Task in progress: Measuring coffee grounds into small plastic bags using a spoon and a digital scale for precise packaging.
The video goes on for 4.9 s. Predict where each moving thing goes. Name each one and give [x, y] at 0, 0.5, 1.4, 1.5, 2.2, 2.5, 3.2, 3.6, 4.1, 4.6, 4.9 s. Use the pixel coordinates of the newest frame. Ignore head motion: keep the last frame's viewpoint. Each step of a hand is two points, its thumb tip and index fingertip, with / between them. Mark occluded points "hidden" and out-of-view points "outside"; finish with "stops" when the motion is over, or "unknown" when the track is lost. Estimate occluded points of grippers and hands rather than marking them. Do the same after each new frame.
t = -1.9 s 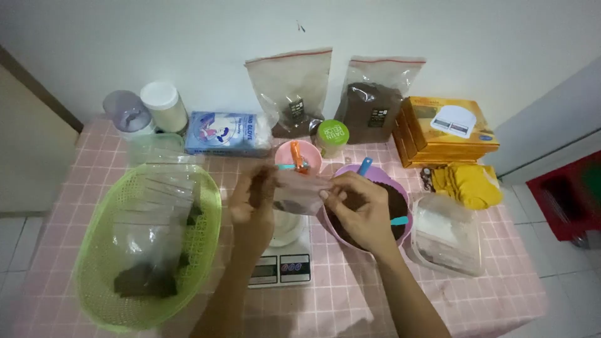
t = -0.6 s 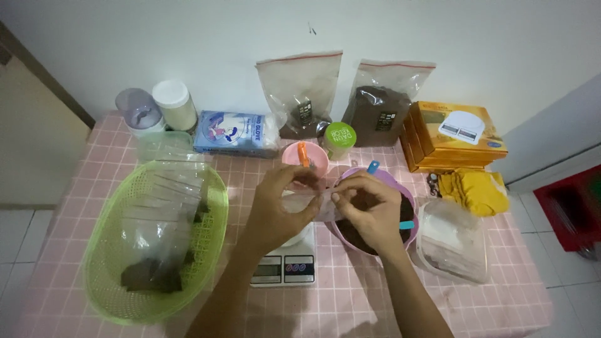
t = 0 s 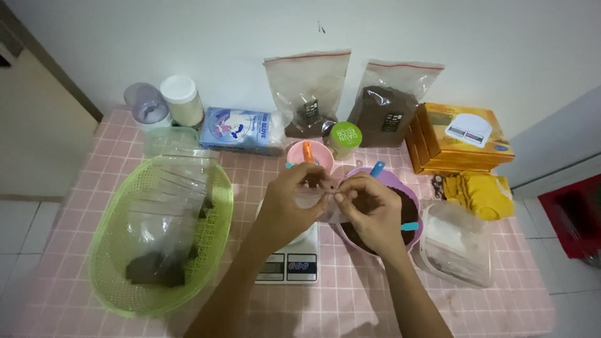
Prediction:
small clear zip bag: [317, 204] [323, 204] [339, 198] [337, 199] [331, 193] [320, 207] [312, 204] [319, 205] [318, 201] [253, 207] [175, 239]
left hand: [330, 198]/[330, 178] [327, 201]/[336, 184] [322, 196]/[320, 175] [316, 194]/[312, 172] [308, 197]/[312, 180] [315, 199]/[317, 184] [299, 191]/[299, 184] [304, 190]/[302, 183] [296, 189]/[292, 179] [225, 204]/[208, 184] [138, 234]/[114, 208]
right hand: [333, 194]/[336, 195] [332, 194]/[334, 195] [362, 184]/[362, 184] [363, 185]/[363, 185] [331, 205]/[343, 173] [320, 206]/[328, 181] [323, 202]/[326, 188] [337, 202]/[341, 188] [346, 202]/[355, 192] [285, 195]/[296, 179] [215, 229]/[215, 209]

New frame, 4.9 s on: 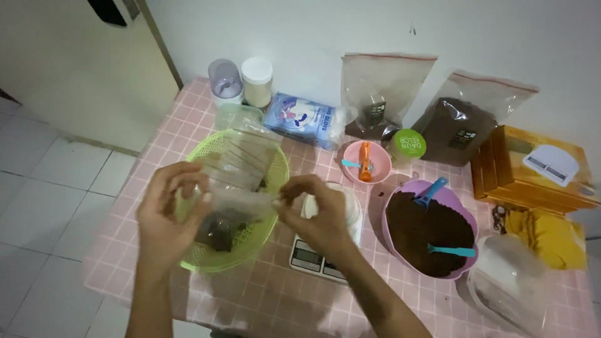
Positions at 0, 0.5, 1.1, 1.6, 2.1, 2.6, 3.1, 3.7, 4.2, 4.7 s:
small clear zip bag: [240, 207] [217, 212] stops
blue measuring scoop: [429, 194] [429, 194] [429, 194] [427, 195] [434, 211] [417, 223] [457, 209] [415, 216] [432, 200] [430, 198]
left hand: [214, 194]/[200, 166] [201, 196]/[188, 165] [328, 215]/[329, 200] [315, 185]/[322, 174] [308, 186]/[313, 180] [306, 184]/[308, 179] [306, 185]/[308, 178] [305, 183]/[307, 178] [305, 181]/[307, 178] [308, 182]/[311, 180]
right hand: [278, 206]/[283, 188] [290, 203]/[290, 183] [467, 212]/[473, 195] [428, 191]/[429, 182] [432, 221]/[431, 211] [424, 223]/[424, 214] [457, 208]/[457, 207] [413, 226]/[411, 221] [446, 193]/[442, 180] [443, 194]/[451, 176]

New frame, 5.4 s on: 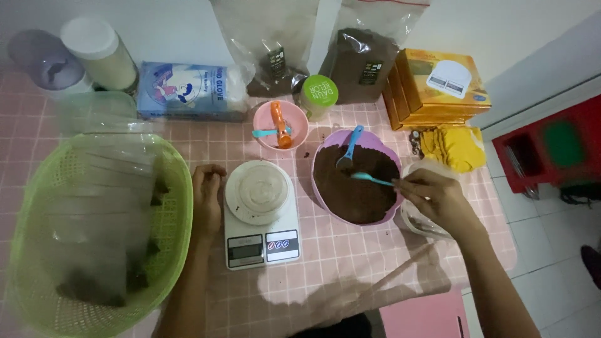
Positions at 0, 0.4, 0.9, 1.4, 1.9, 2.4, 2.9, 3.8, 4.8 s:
blue measuring scoop: [349, 150] [349, 150] [349, 150] [349, 150] [353, 149] [359, 165] [355, 164] [356, 176] [376, 175]
teal plastic spoon: [375, 179] [360, 166] [376, 168] [381, 165] [390, 161] stops
right hand: [400, 193]/[392, 187] [389, 179]/[378, 173] [401, 178]/[394, 171] [390, 166]/[390, 162] [364, 142]/[362, 128] [368, 166]/[364, 159] [375, 181]/[367, 172] [364, 158]/[364, 154] [382, 163]/[379, 151]

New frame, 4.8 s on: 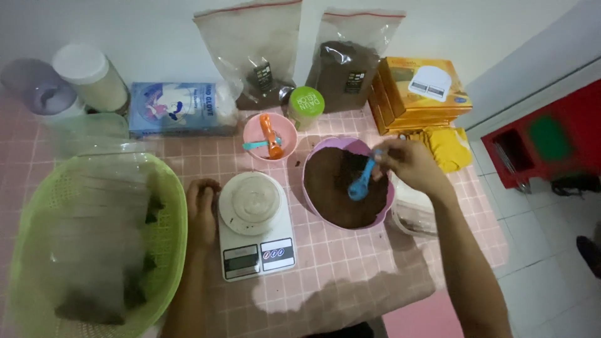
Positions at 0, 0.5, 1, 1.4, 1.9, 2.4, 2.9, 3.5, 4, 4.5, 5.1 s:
blue measuring scoop: [363, 179] [349, 163] [348, 172] [356, 161] [367, 160] [365, 162] [328, 171] [257, 197] [318, 174] [355, 180] [359, 172]
right hand: [369, 168]/[365, 156] [358, 156]/[361, 145] [357, 177]/[356, 171] [363, 155]/[364, 153] [384, 149]/[385, 148] [383, 151]/[386, 150] [349, 162]/[349, 161] [286, 212]/[279, 214] [334, 176]/[341, 173] [365, 177]/[367, 175] [378, 162]/[382, 166]

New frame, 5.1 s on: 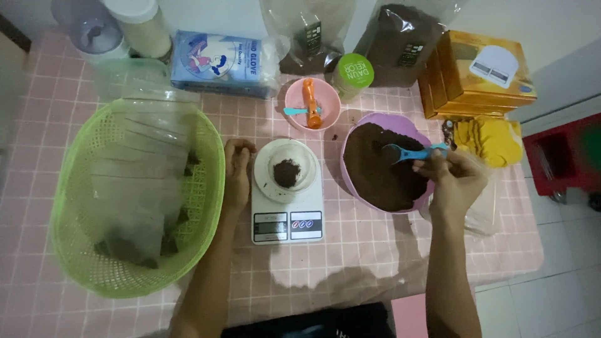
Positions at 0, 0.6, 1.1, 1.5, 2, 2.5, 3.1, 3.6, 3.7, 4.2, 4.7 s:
blue measuring scoop: [408, 154] [375, 158] [315, 168] [358, 155] [401, 160] [399, 136] stops
small clear zip bag: hidden hidden hidden hidden hidden hidden hidden [467, 179] [469, 180] [479, 186] [333, 166]
left hand: [246, 149]/[252, 147] [246, 147]/[252, 147] [247, 149]/[253, 148] [249, 150]/[252, 149] [246, 150]/[253, 150] [269, 158]/[267, 141] [272, 149]/[272, 141] [269, 177]/[283, 159] [288, 180]/[292, 164] [318, 195]/[325, 180] [317, 189]/[315, 156]
right hand: [432, 145]/[436, 150] [405, 154]/[407, 165] [334, 181]/[337, 181] [391, 159]/[392, 162] [433, 153]/[432, 154] [472, 151]/[476, 138] [467, 195]/[465, 189] [462, 185]/[459, 178] [479, 185]/[477, 176] [501, 183]/[497, 167] [340, 187]/[330, 173]

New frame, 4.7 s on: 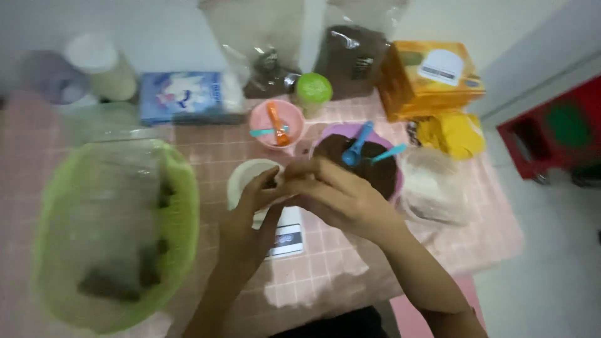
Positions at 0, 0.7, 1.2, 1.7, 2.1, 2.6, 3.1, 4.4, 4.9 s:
small clear plastic cup: hidden hidden hidden [270, 188] [347, 159] [395, 155] [382, 146] [367, 147] [368, 132]
small clear zip bag: [286, 178] [246, 201] [232, 213] [228, 200] [285, 179] [361, 158] [359, 152] [352, 153] [321, 145]
left hand: [281, 202]/[272, 172] [278, 218]/[258, 206] [265, 228]/[234, 176] [256, 213]/[218, 169] [299, 199]/[285, 150] [354, 179]/[357, 130] [357, 177]/[354, 124] [360, 167]/[350, 114] [336, 151]/[317, 109]
right hand: [291, 197]/[277, 186] [266, 199]/[258, 202] [259, 224]/[249, 228] [263, 214]/[250, 162] [332, 198]/[343, 127] [390, 189]/[380, 122] [389, 175]/[371, 116] [384, 149]/[356, 127] [361, 171]/[369, 76]

